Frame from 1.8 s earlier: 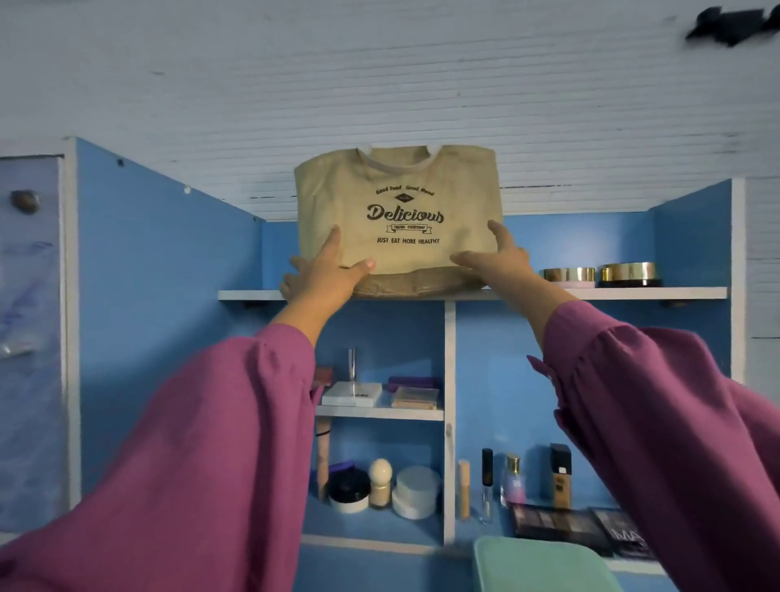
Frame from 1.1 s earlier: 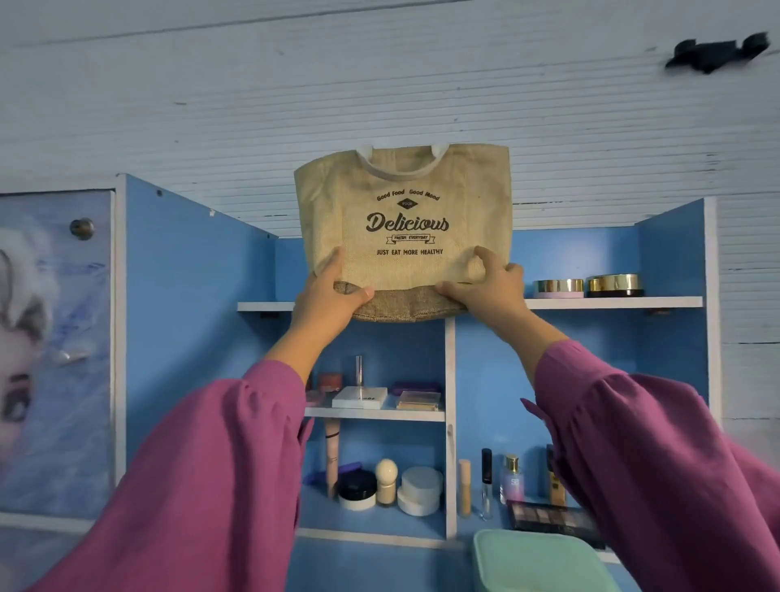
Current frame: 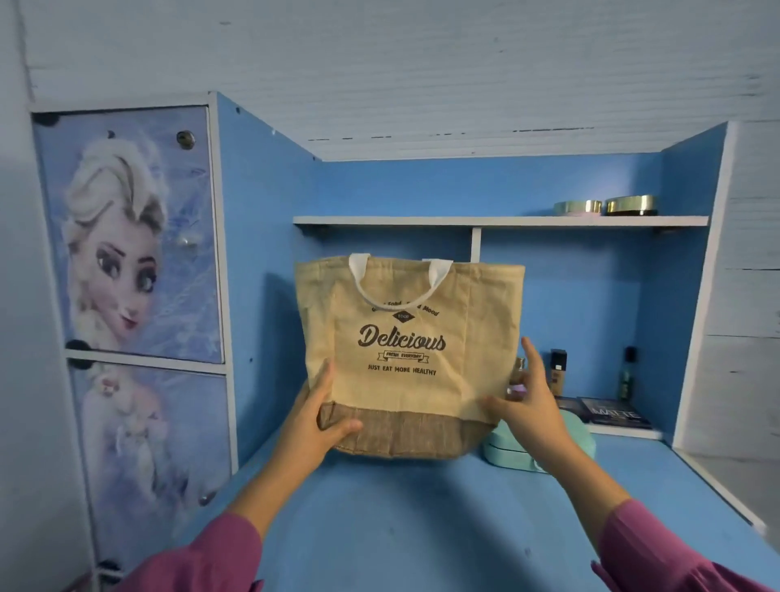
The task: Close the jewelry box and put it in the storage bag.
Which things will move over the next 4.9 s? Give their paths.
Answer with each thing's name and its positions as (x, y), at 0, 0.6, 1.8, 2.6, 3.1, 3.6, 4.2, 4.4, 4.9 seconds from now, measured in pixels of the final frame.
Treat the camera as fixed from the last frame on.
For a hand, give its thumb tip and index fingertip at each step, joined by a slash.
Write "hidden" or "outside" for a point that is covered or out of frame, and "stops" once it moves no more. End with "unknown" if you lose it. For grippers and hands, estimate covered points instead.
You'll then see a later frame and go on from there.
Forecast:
beige canvas tote bag: (408, 356) (412, 419) (400, 427) (414, 415) (417, 425) (420, 419) (420, 423) (420, 419) (420, 416)
left hand: (364, 423)/(333, 355) (349, 375)/(338, 362) (400, 331)/(403, 335) (419, 391)/(440, 378) (422, 397)/(447, 387) (420, 388)/(445, 373) (427, 400)/(452, 388) (431, 390)/(451, 379) (421, 394)/(448, 367)
right hand: (487, 401)/(516, 338) (475, 456)/(494, 415) (510, 342)/(501, 346) (516, 393)/(509, 388) (511, 400)/(513, 402) (491, 391)/(497, 404) (486, 403)/(484, 402) (439, 428)/(435, 422) (415, 416)/(415, 408)

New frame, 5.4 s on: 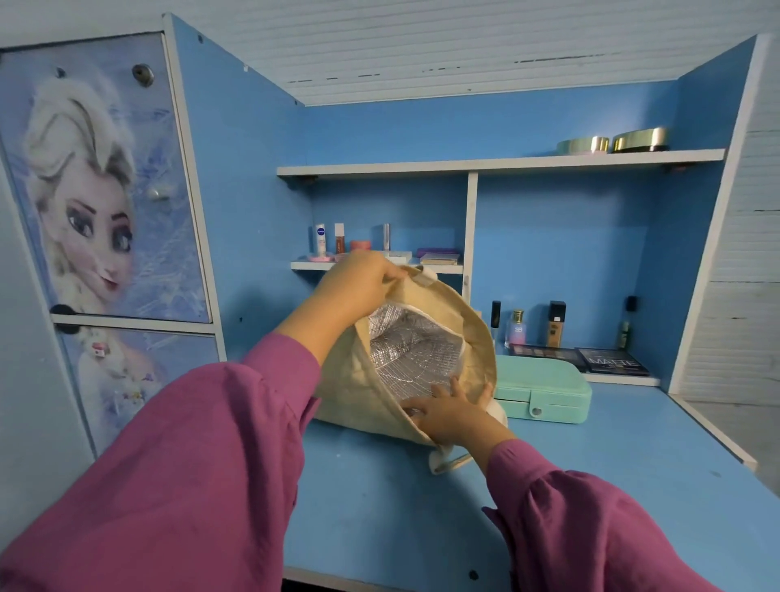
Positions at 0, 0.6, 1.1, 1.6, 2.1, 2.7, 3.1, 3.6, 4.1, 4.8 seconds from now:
beige canvas tote bag: (405, 360) (406, 358) (403, 357) (403, 357) (406, 355) (423, 354) (432, 365) (430, 371) stops
mint green jewelry box: (541, 389) (541, 389) (537, 370) (537, 366) (587, 324) (441, 355) (425, 369) (439, 362) stops
left hand: (364, 280)/(406, 270) (366, 300)/(412, 283) (365, 301)/(411, 283) (367, 304)/(411, 287) (368, 304)/(413, 287) (403, 301)/(446, 286) (415, 313)/(455, 297) (413, 323)/(456, 305) (397, 354)/(434, 324) (350, 371)/(418, 342)
right hand: (403, 413)/(399, 400) (531, 405)/(584, 383) (532, 378)/(565, 363) (509, 357)/(544, 356) (553, 320)/(595, 304) (421, 343)/(449, 324) (412, 355)/(438, 343) (363, 402)/(372, 407) (379, 374)/(387, 385) (423, 368)/(431, 381)

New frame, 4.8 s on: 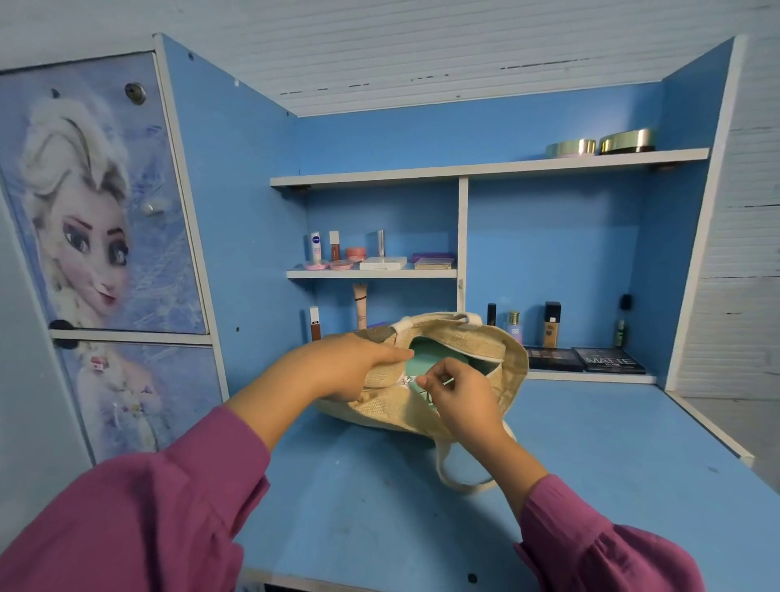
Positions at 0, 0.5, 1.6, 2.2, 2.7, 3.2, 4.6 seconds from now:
beige canvas tote bag: (420, 378) (417, 373) (428, 410) (465, 351) (472, 364) (479, 363) (534, 339)
left hand: (346, 378)/(412, 347) (331, 381)/(393, 371) (466, 348)/(464, 341) (397, 330)/(369, 298) (415, 354)/(378, 322) (419, 349)/(374, 326) (470, 362)/(437, 333)
right hand: (418, 373)/(427, 385) (418, 371)/(425, 383) (503, 367)/(502, 372) (470, 247)/(460, 239) (448, 270)/(435, 253) (566, 345)/(569, 352) (621, 335)/(629, 327)

